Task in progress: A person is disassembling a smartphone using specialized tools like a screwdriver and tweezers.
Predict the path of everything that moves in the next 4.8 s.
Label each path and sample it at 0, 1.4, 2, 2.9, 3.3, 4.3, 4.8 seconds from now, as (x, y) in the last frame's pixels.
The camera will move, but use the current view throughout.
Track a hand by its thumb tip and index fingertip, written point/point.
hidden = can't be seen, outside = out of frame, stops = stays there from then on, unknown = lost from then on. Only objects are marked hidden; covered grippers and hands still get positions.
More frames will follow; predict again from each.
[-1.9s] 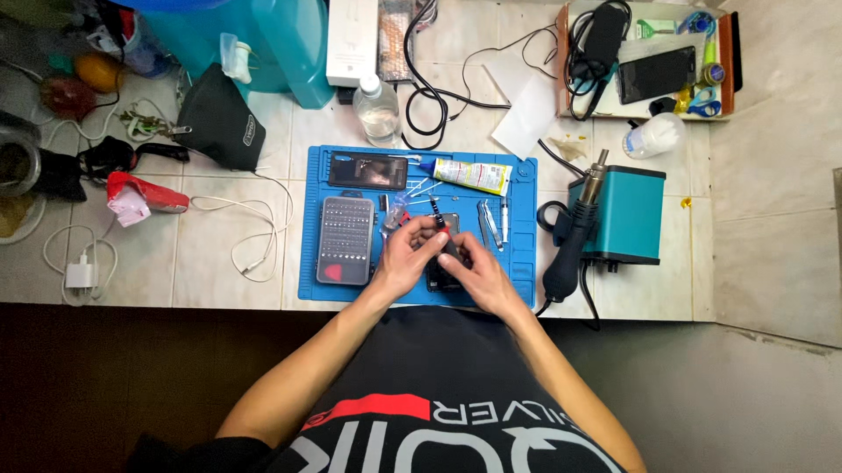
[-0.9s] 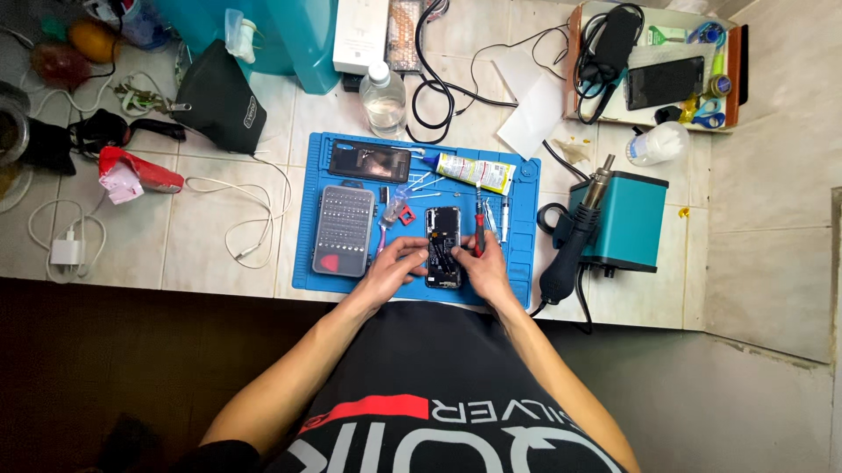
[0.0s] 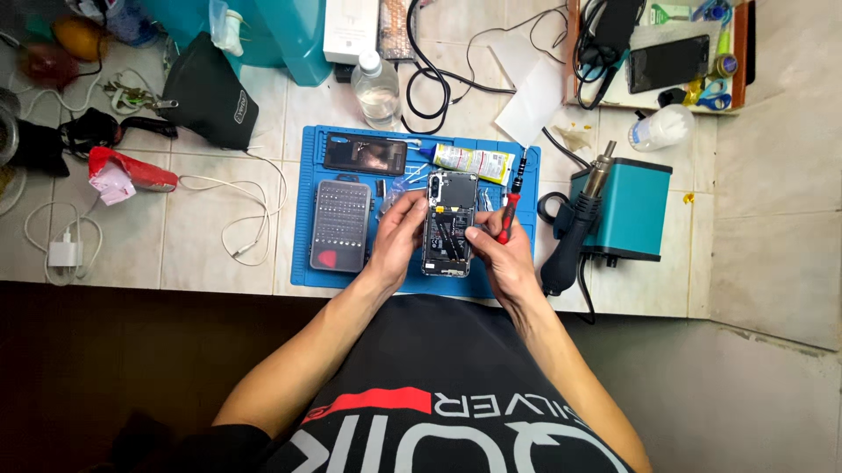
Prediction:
red and black precision screwdriver: (512, 201) (518, 200) (522, 200) (523, 205) (521, 204) (517, 200) (498, 210)
left hand: (427, 199)/(439, 192) (423, 198)/(432, 189) (426, 195)/(436, 188) (427, 201)/(438, 194) (430, 201)/(438, 192) (424, 198)/(433, 188) (415, 209)/(419, 195)

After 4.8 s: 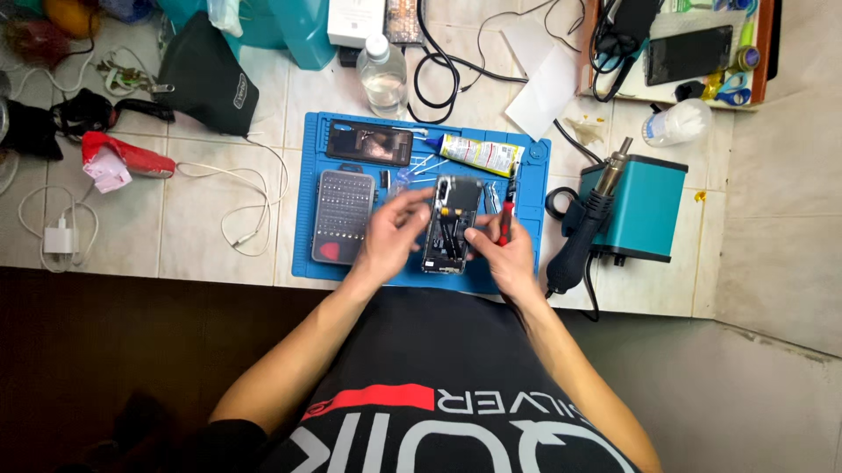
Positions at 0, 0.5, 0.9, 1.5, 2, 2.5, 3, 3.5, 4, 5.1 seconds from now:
red and black precision screwdriver: (508, 208) (488, 222) (464, 220) (485, 210) (458, 222) (455, 220) (454, 222) (447, 211) hidden hidden
opened smartphone with exposed internals: (450, 225) (446, 245) stops
left hand: (424, 206)/(428, 190) (424, 260)/(431, 230) (423, 262)/(430, 246) (417, 251)/(429, 241) (417, 248)/(428, 242) (417, 248)/(428, 242) (417, 249)/(429, 243) (421, 262)/(428, 245) (426, 266)/(426, 246) (433, 270)/(435, 243)
right hand: (470, 232)/(495, 242) (461, 246)/(482, 250) (454, 236)/(472, 248) (482, 225)/(500, 212) (471, 223)/(480, 220) (466, 223)/(475, 217) (463, 225)/(473, 222) (448, 208)/(457, 203) (437, 206)/(453, 211) (445, 211)/(454, 206)

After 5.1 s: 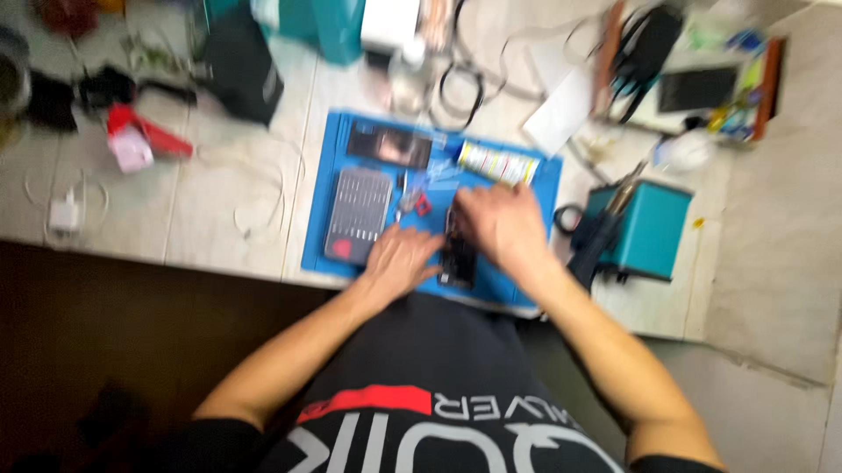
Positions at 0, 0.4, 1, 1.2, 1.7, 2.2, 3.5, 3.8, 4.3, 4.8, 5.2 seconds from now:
left hand: (439, 272)/(443, 246) (441, 263)/(443, 242) (433, 262)/(438, 252) (429, 263)/(430, 250) (433, 262)/(435, 252) (438, 259)/(434, 252) (434, 254)/(434, 239) (435, 255)/(433, 251) (434, 252)/(433, 251) (443, 256)/(441, 252) (485, 248)/(483, 221)
right hand: (460, 216)/(469, 211) (458, 208)/(471, 206) (459, 206)/(464, 195) (442, 216)/(461, 201) (448, 209)/(475, 214) (460, 217)/(468, 209) (467, 230)/(463, 191) (475, 215)/(481, 197) (500, 219)/(506, 200) (512, 219)/(509, 225) (504, 220)/(492, 236)

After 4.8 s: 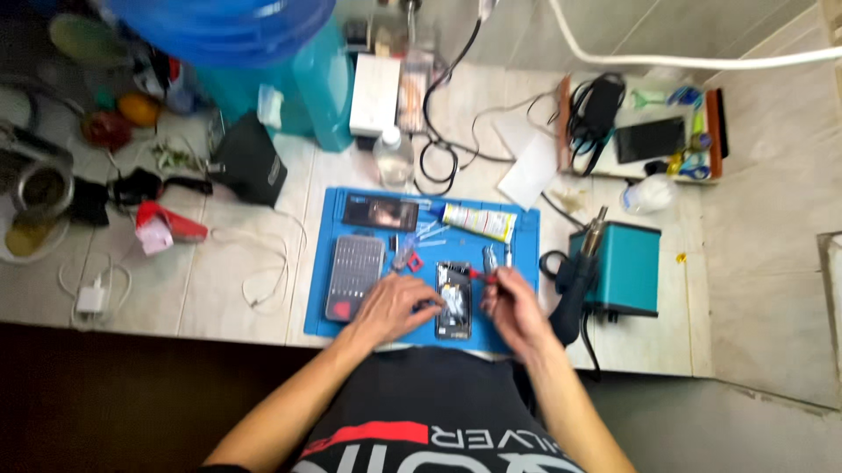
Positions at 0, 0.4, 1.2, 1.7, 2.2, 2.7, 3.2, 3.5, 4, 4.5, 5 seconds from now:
red and black precision screwdriver: (479, 275) (472, 268) (455, 282) (453, 268) (447, 258) (444, 256) (452, 260) stops
black curved tweezers: hidden (487, 266) (487, 266) (489, 266) (478, 271) (493, 256) (490, 250) (489, 246) (480, 248) (515, 244) (518, 245)
left hand: (438, 309)/(436, 305) (473, 297)/(470, 273) (455, 292)/(453, 280) (452, 280)/(448, 268) (451, 272)/(445, 264) (445, 270)/(442, 261) (454, 272)/(450, 262) (454, 272)/(451, 263) (456, 273)/(451, 264) (447, 274)/(445, 263) (445, 276)/(444, 264)
right hand: (499, 269)/(497, 274) (491, 270)/(481, 286) (467, 279)/(465, 285) (487, 287)/(501, 277) (484, 287)/(495, 285) (498, 271)/(493, 266) (493, 258)/(487, 254) (493, 259)/(487, 253) (484, 256)/(479, 251) (515, 250)/(520, 240) (510, 249)/(513, 238)

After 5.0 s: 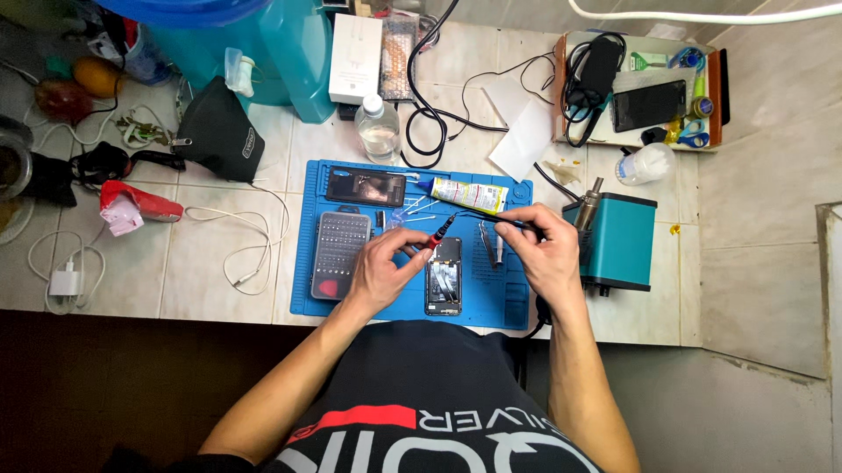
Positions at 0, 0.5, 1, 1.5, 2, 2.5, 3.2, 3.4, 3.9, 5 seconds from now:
red and black precision screwdriver: (435, 239) (435, 241) (435, 240) (425, 240) (380, 234) (377, 242) (377, 241) (379, 239) (386, 241) (473, 260)
black curved tweezers: (504, 221) (503, 220) (503, 220) (498, 220) (449, 229) (430, 238) (434, 238) (455, 227) (467, 252) (464, 252)
left hand: (429, 253)/(428, 241) (430, 253)/(428, 241) (430, 252)/(428, 241) (420, 255)/(418, 244) (381, 245)/(379, 237) (376, 253)/(374, 247) (376, 249)/(373, 245) (379, 253)/(374, 247) (386, 256)/(379, 249) (428, 281)/(420, 265)
right hand: (496, 224)/(499, 213) (495, 224)/(496, 214) (498, 224)/(499, 215) (494, 224)/(497, 217) (452, 233)/(451, 226) (428, 243)/(432, 237) (431, 247)/(434, 240) (452, 235)/(457, 237) (469, 269)/(474, 262) (460, 283)/(472, 294)

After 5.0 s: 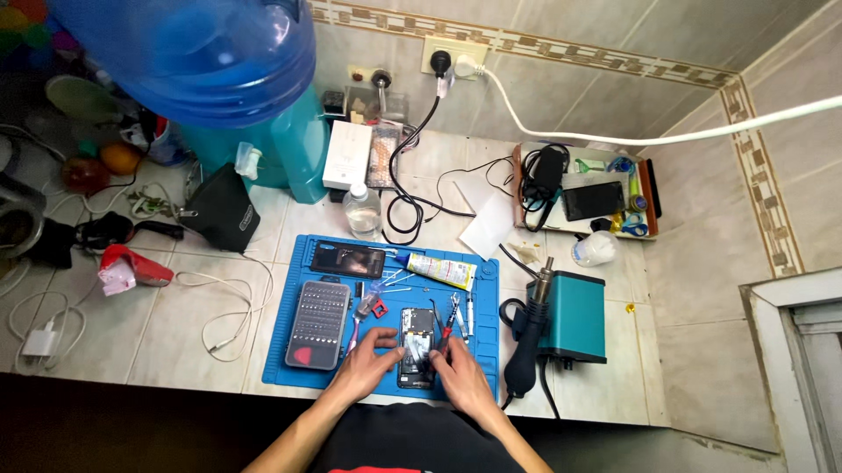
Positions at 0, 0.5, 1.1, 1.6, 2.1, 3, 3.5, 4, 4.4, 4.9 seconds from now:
red and black precision screwdriver: (447, 330) (451, 327) (456, 330) (438, 332) (445, 307) (464, 301) stops
opened smartphone with exposed internals: (417, 348) (416, 348) (416, 350) (417, 355) (420, 320) (420, 309) stops
left hand: (403, 349)/(396, 334) (399, 345)/(397, 336) (396, 343)/(396, 338) (399, 344)/(399, 339) (400, 314)/(405, 308) (393, 314)/(403, 296) (404, 313)/(416, 290) stops
right hand: (434, 352)/(446, 364) (435, 347)/(442, 361) (438, 344)/(447, 361) (424, 348)/(425, 358) (437, 317)/(431, 319) (453, 314)/(442, 312) stops

